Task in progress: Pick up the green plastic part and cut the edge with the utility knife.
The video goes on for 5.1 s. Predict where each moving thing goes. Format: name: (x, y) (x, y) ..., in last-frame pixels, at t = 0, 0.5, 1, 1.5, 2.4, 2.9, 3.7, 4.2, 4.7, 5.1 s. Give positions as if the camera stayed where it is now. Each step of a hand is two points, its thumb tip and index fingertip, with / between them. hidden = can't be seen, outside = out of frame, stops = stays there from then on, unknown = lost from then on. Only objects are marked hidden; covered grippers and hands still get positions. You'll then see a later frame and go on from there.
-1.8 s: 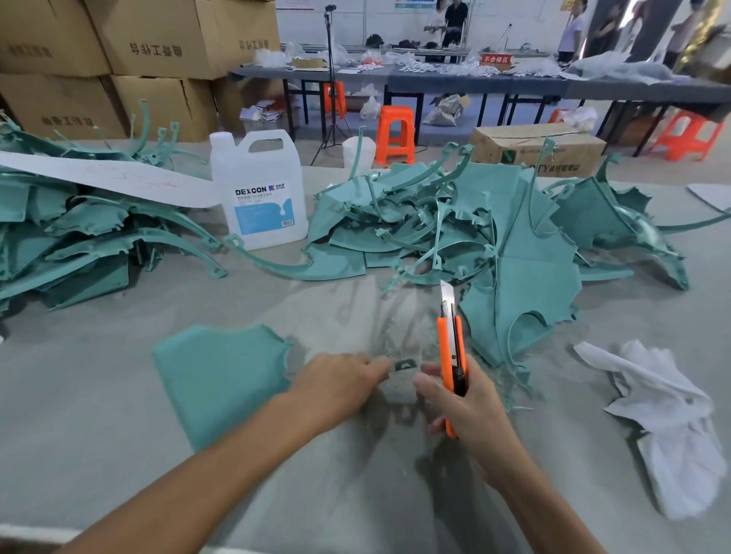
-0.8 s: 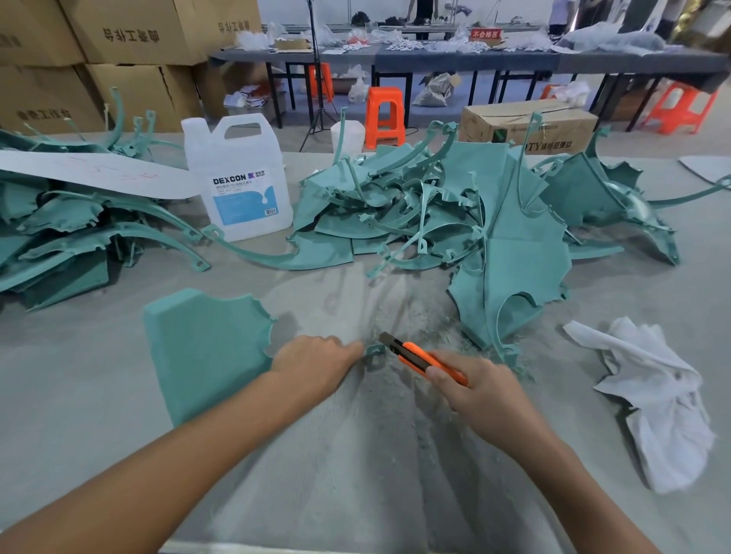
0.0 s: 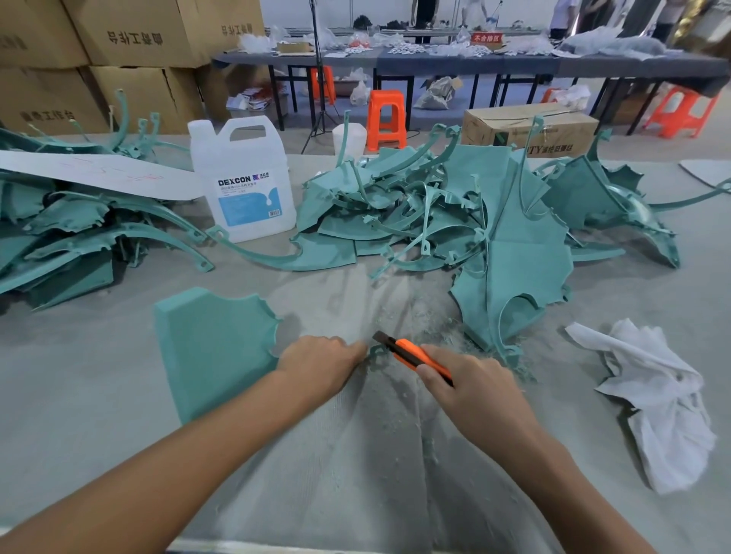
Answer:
orange utility knife: (418, 358) (422, 357) (449, 350) (450, 350) (447, 351) (423, 350) (353, 368) (426, 340) (372, 370) (423, 338)
green plastic part with curved arm: (220, 346) (220, 348) (212, 365) (250, 375) (288, 365) (327, 361) (327, 366) (344, 361) (319, 366) (313, 364)
left hand: (353, 352)/(356, 345) (347, 352)/(354, 346) (369, 341)/(357, 345) (266, 390)/(254, 339) (252, 355)/(251, 354) (324, 380)/(329, 384) (328, 379)/(303, 402) (341, 377)/(329, 393) (321, 381)/(313, 404) (315, 378)/(320, 380)
right hand: (421, 358)/(412, 344) (426, 358)/(416, 344) (449, 363)/(450, 335) (454, 363)/(455, 338) (450, 367)/(448, 345) (449, 370)/(438, 350) (395, 402)/(379, 339) (439, 344)/(424, 316) (395, 388)/(386, 344) (430, 346)/(421, 318)

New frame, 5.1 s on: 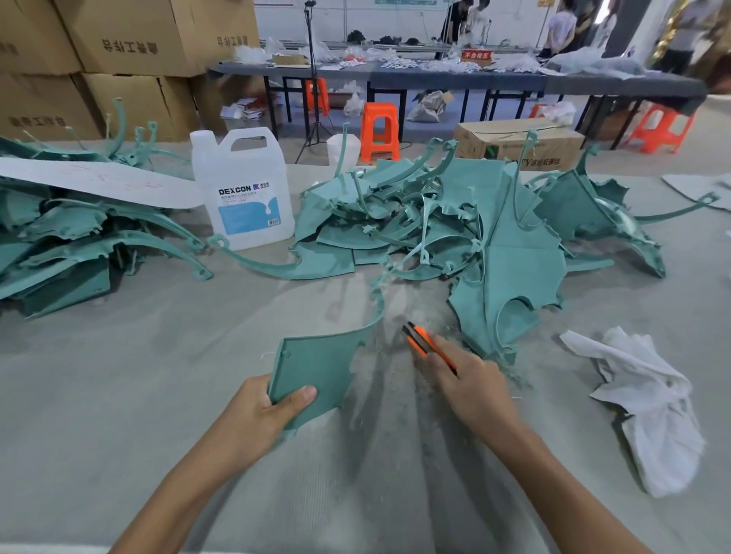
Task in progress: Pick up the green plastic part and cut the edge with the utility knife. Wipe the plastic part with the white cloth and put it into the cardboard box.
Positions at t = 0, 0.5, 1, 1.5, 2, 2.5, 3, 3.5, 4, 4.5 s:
orange utility knife: (427, 345) (388, 363) (419, 319) (413, 328) (435, 377) (466, 403) stops
green plastic part with curved arm: (316, 371) (283, 399) (273, 401) (277, 401) (272, 394) (278, 398) (291, 459) (279, 427) (274, 322) (338, 389)
white cloth: (649, 400) (649, 400) (649, 400) (649, 400) (649, 400) (665, 383) (317, 371) (269, 322) (276, 359) (397, 445)
left hand: (318, 385)/(323, 387) (279, 411)/(298, 392) (268, 416)/(288, 395) (272, 414)/(288, 392) (269, 408)/(284, 392) (236, 374)/(270, 371) (276, 442)/(294, 411) (241, 360)/(302, 363) (217, 335)/(303, 323) (306, 363)/(318, 347)
right hand: (430, 353)/(421, 326) (396, 378)/(380, 345) (423, 326)/(419, 306) (421, 337)/(415, 308) (438, 386)/(446, 381) (651, 398)/(675, 394) (324, 355)/(334, 358) (287, 334)/(284, 318) (270, 388)/(266, 374) (360, 342)/(347, 362)

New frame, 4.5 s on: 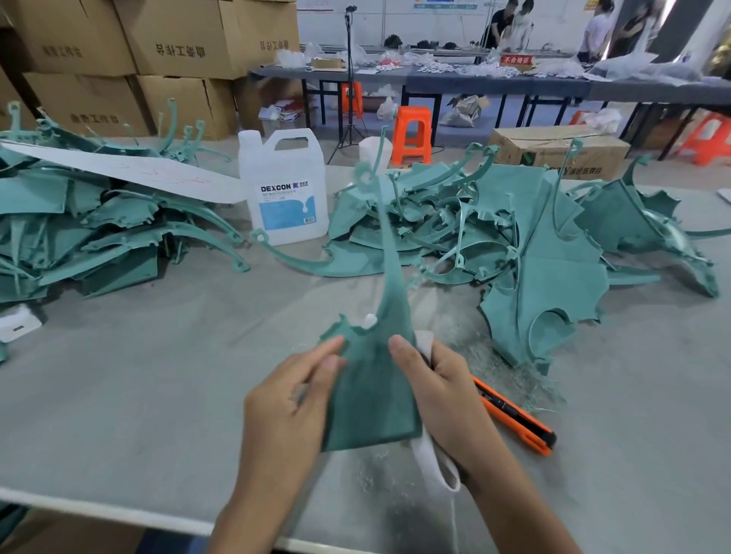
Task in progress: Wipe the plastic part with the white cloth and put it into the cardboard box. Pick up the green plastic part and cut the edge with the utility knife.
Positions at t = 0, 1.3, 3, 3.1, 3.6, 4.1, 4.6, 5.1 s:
orange utility knife: (505, 412) (505, 412) (505, 412) (505, 412) (505, 412) (505, 412) (505, 398) (523, 401)
green plastic part with curved arm: (371, 383) (380, 432) hidden hidden hidden hidden hidden hidden
white cloth: (432, 440) (446, 274) hidden hidden hidden hidden outside outside
green plastic part with curved arm: (562, 282) (562, 282) (562, 282) (562, 282) (562, 282) (562, 282) (565, 323) (549, 310)
left hand: (343, 355)/(355, 340) (369, 446)/(390, 388) unknown
right hand: (395, 340)/(380, 358) (452, 297)/(447, 282) unknown

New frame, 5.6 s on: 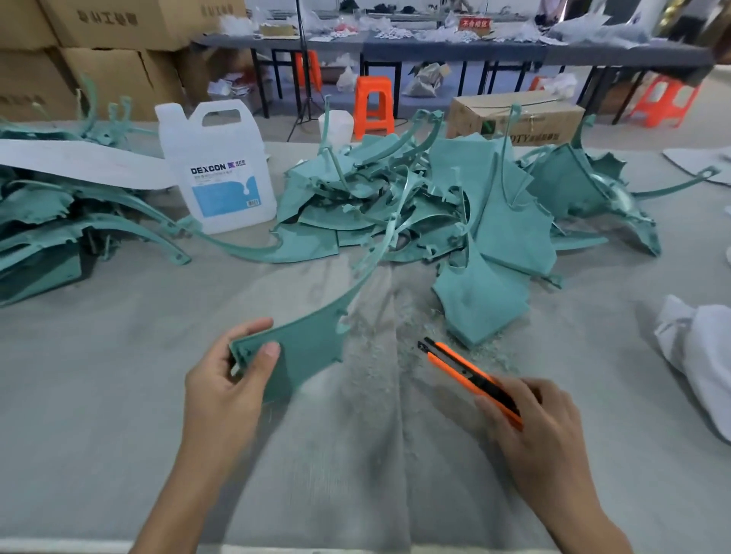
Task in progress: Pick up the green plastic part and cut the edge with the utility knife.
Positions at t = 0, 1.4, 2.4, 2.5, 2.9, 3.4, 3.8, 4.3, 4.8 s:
orange utility knife: (474, 379) (447, 435) (497, 327) (473, 357) (409, 395) (485, 319) (451, 297) (519, 273) (504, 315)
green plastic part with curved arm: (295, 352) (343, 357) (325, 387) (332, 377) (339, 380) (349, 388) (361, 324) (345, 305) (353, 309)
left hand: (271, 343)/(271, 326) (331, 379)/(339, 340) (323, 383)/(337, 370) (328, 374)/(343, 371) (343, 363)/(339, 403) (345, 390)/(358, 386) (363, 321)/(358, 353) (339, 303)/(353, 292) (347, 317)/(352, 337)
right hand: (489, 401)/(494, 382) (457, 477)/(455, 434) (508, 352)/(497, 330) (488, 381)/(481, 341) (435, 439)/(428, 370) (495, 333)/(484, 308) (472, 324)/(463, 276) (535, 293)/(530, 262) (514, 359)/(503, 333)

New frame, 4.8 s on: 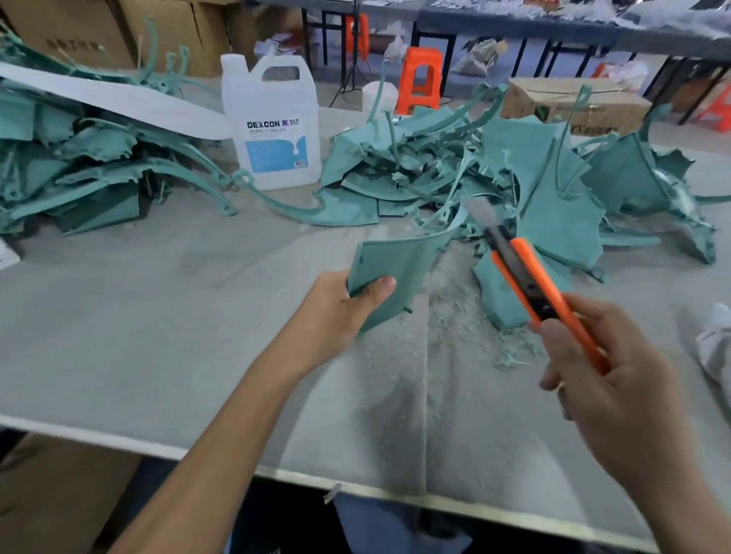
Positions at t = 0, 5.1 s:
orange utility knife: (543, 297) (516, 274)
right hand: (557, 329)/(547, 307) (521, 286)/(502, 263)

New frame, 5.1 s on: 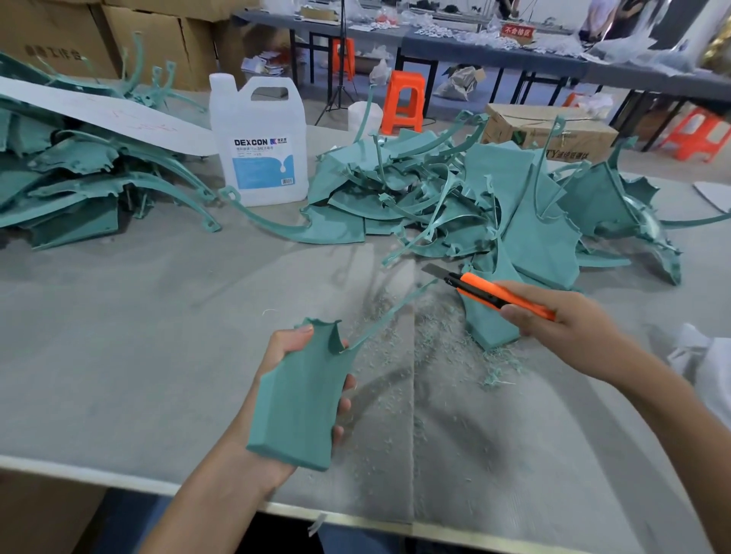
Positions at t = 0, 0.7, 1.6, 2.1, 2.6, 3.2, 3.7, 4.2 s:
orange utility knife: (500, 297) (435, 345) (412, 349) (405, 345) (408, 339) (414, 344) (415, 330) (435, 270)
green plastic part with curved arm: hidden (324, 382) (344, 375) (357, 370) (368, 368) (360, 369) (353, 366) (387, 374)
right hand: (506, 309)/(487, 286) (441, 369)/(426, 334) (420, 378)/(407, 335) (418, 378)/(401, 337) (416, 362)/(405, 331) (422, 368)/(415, 319) (427, 355)/(420, 310) (436, 298)/(434, 297)

